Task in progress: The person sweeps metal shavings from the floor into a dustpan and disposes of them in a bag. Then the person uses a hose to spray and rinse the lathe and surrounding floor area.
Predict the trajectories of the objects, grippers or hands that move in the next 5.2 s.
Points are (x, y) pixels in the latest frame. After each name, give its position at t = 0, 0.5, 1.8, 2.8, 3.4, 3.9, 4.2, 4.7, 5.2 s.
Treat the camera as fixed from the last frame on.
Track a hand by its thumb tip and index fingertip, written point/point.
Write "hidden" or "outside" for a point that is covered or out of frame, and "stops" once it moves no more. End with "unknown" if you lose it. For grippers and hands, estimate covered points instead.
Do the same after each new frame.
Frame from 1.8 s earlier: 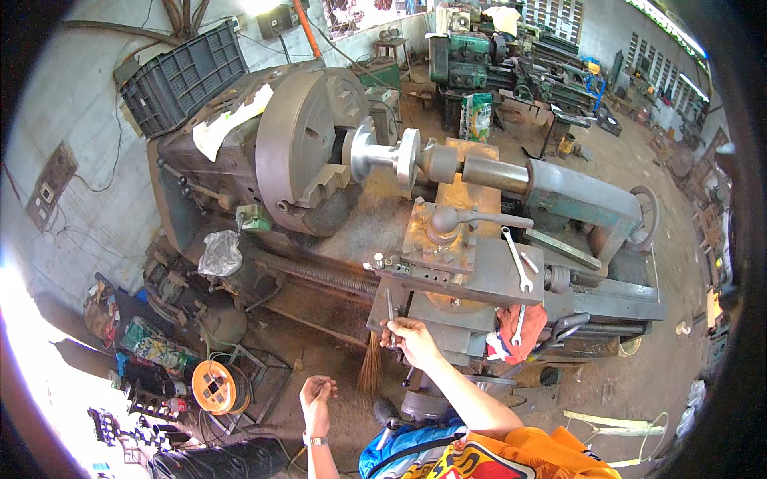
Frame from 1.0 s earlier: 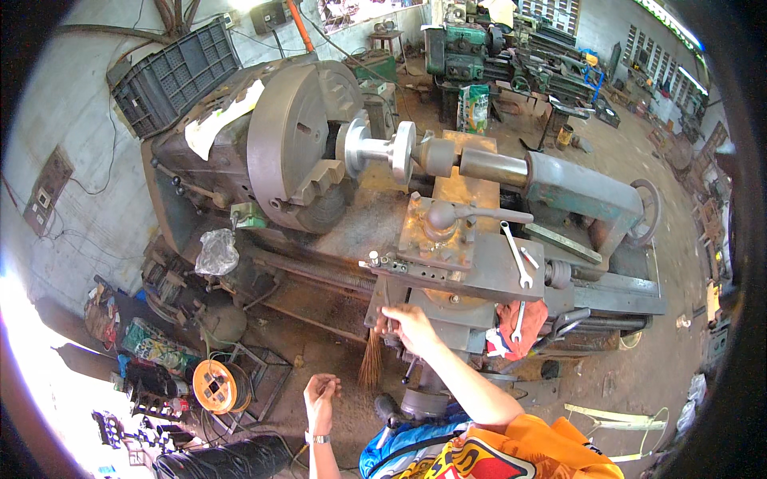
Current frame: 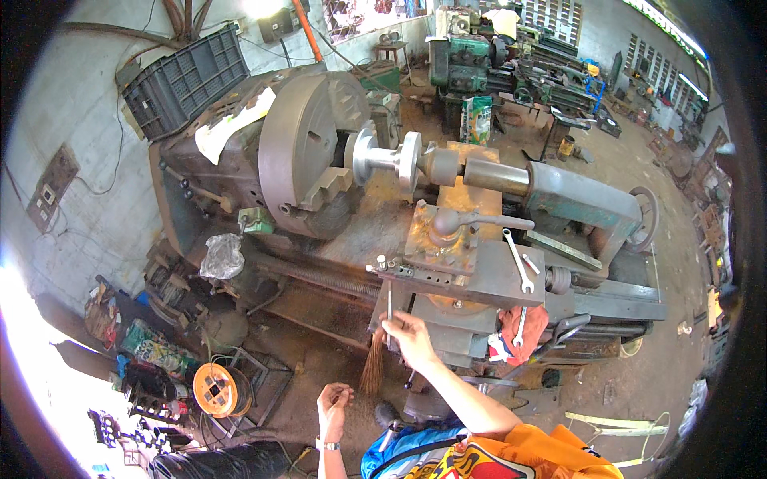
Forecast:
L-shaped metal hex key: (389, 307) (395, 313) (396, 321) (394, 309) (395, 306) (449, 341) (564, 263) (481, 281) (427, 279)
left hand: (346, 392)/(347, 389) (349, 393)/(350, 391) (357, 393)/(358, 390) (359, 394)/(359, 391) (361, 394)/(362, 391) (364, 402)/(364, 398) (363, 405)/(363, 401) (366, 370)/(368, 364) (385, 278)/(387, 260)
right hand: (389, 323)/(383, 323) (393, 324)/(387, 325) (394, 325)/(388, 325) (393, 319)/(387, 321) (393, 326)/(386, 322) (458, 359)/(453, 357) (560, 294)/(554, 282) (503, 307)/(502, 289) (445, 297)/(444, 278)

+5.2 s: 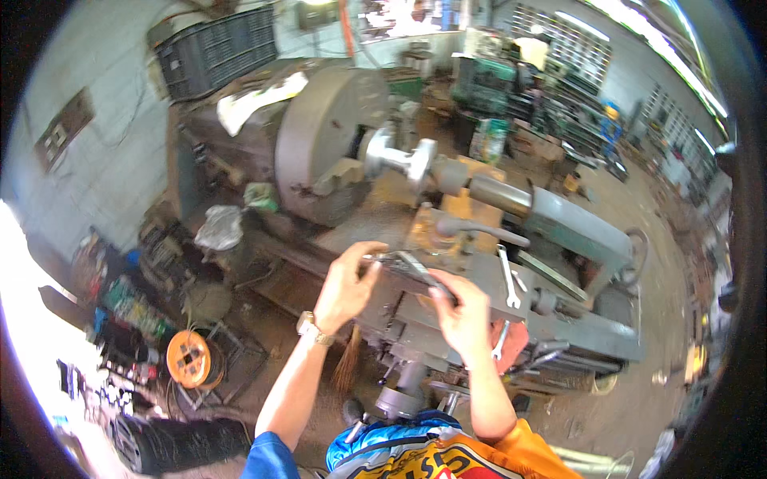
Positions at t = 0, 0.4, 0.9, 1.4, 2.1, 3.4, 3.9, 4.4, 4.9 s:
L-shaped metal hex key: (422, 273) (545, 282) (525, 288) (508, 272) hidden hidden hidden hidden hidden
green air hose with blow gun: (253, 446) (253, 446) (253, 446) (253, 446) (253, 446) (260, 444) (245, 422) (272, 421) (255, 412)
left hand: (383, 266)/(387, 250) (330, 406)/(329, 397) outside (325, 469)/(323, 464) (292, 461)/(292, 458) (278, 443)/(278, 440) (283, 431)/(281, 411) (189, 329)/(189, 324) (195, 310)/(188, 304)
right hand: (436, 293)/(438, 275) (556, 296)/(554, 288) (532, 301)/(538, 292) (521, 283)/(522, 272) (518, 381)/(521, 380) (369, 465)/(372, 469) (288, 423)/(302, 405) (315, 418)/(329, 406) (316, 424)/(317, 421)

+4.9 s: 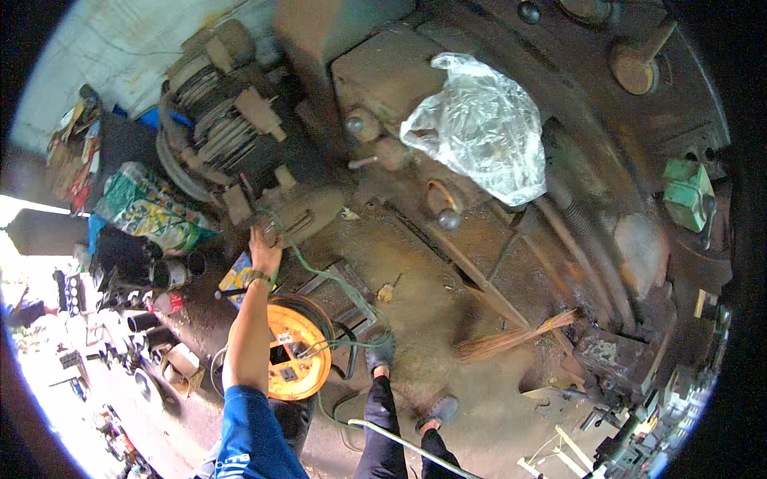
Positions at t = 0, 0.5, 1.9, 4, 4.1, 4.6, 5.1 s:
green air hose with blow gun: (437, 461) outside outside (627, 472) (613, 478) (581, 476) (590, 460)
left hand: (277, 238)/(260, 224) (262, 237)/(245, 226) (468, 470)/(473, 461) (494, 446)/(496, 433) (491, 450)/(494, 436) (478, 455)/(480, 443) (496, 456)/(498, 447)
right hand: outside/(544, 476) outside (620, 447)/(615, 447) (671, 404)/(665, 404) (660, 412)/(660, 401) (635, 419)/(634, 411) (647, 405)/(649, 392)

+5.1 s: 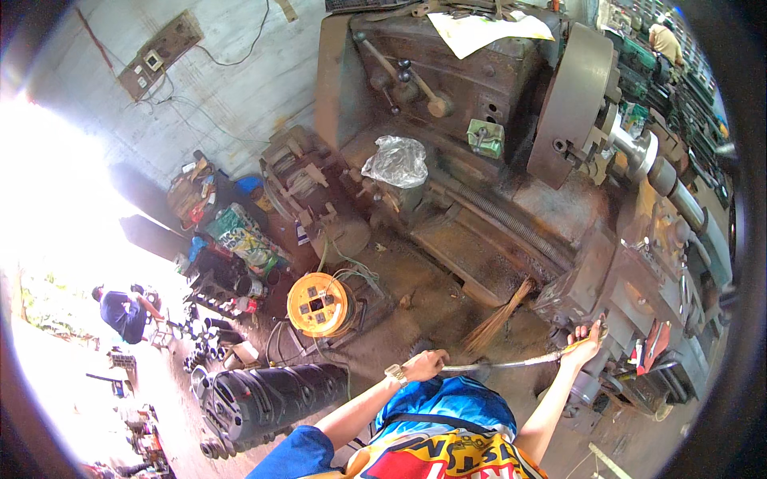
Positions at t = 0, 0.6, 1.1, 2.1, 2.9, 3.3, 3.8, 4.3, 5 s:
green air hose with blow gun: (523, 363) (519, 357) (498, 374) (498, 347) (534, 289) (531, 272) (501, 285) (467, 286) (491, 295)
left hand: (442, 365)/(446, 360) (358, 298)/(361, 293) (328, 260)/(320, 255) (361, 261)/(358, 250) (387, 293)/(392, 285) (388, 302)/(392, 297) (387, 296)/(391, 289) (386, 299)/(391, 292) (385, 306)/(389, 299)
right hand: (599, 322)/(603, 314) (603, 317)/(601, 314) (600, 340)/(589, 331) (573, 329)/(568, 331) (597, 253)/(586, 260) (588, 235)/(576, 245) (539, 244)/(534, 252) (496, 235)/(494, 243) (546, 262)/(541, 270)

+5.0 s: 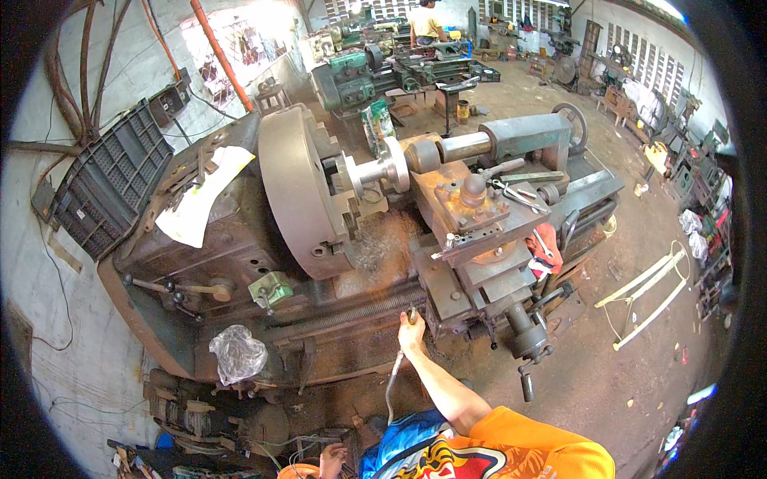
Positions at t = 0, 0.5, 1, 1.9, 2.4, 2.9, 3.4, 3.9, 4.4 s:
green air hose with blow gun: (394, 374) (392, 371) (385, 354) (441, 350) (394, 358) (524, 324) (549, 277) (562, 228) (537, 213)
left hand: (344, 451)/(341, 444) (344, 455)/(343, 446) (344, 459)/(341, 450) (340, 448)/(338, 440) (343, 450)/(340, 444) (387, 424)/(386, 415) (494, 386)/(488, 385) (543, 362)/(532, 363) (543, 342)/(535, 347)
right hand: (403, 313)/(407, 320) (386, 318)/(388, 326) (389, 294)/(392, 302) (466, 269)/(464, 277) (414, 286)/(416, 292) (555, 226)/(542, 236) (545, 190)/(539, 206) (517, 162)/(515, 177) (506, 151)/(504, 167)

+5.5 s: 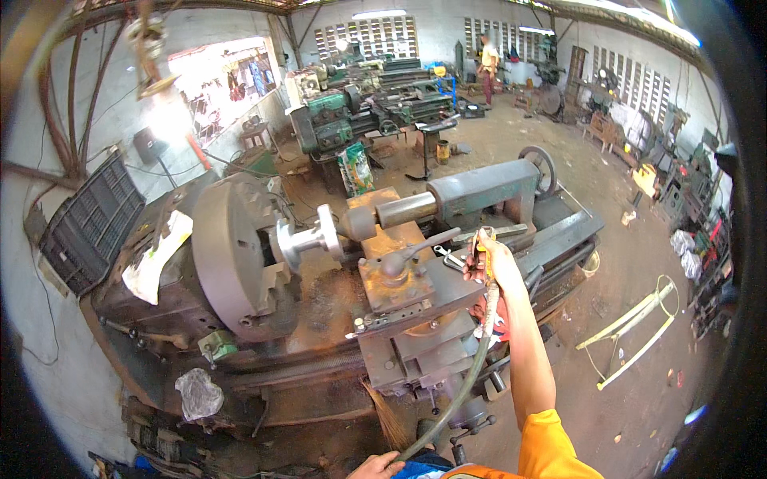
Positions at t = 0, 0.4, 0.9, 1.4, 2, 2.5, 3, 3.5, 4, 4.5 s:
green air hose with blow gun: (487, 334) (412, 358) (339, 395) (340, 427) (305, 376) (303, 372) (306, 387) (334, 413) (347, 440) (338, 448)
left hand: (405, 465)/(400, 455) outside outside outside (307, 469)/(312, 478) (308, 463)/(313, 472) (299, 476)/outside outside outside outside
right hand: (483, 229)/(473, 249) (392, 233)/(391, 255) (353, 300)/(352, 314) (346, 382)/(365, 376) (308, 320)/(339, 306) (317, 299)/(341, 289) (327, 341)/(343, 333) (350, 377)/(367, 361) (378, 411)/(379, 407) (370, 410)/(369, 408)

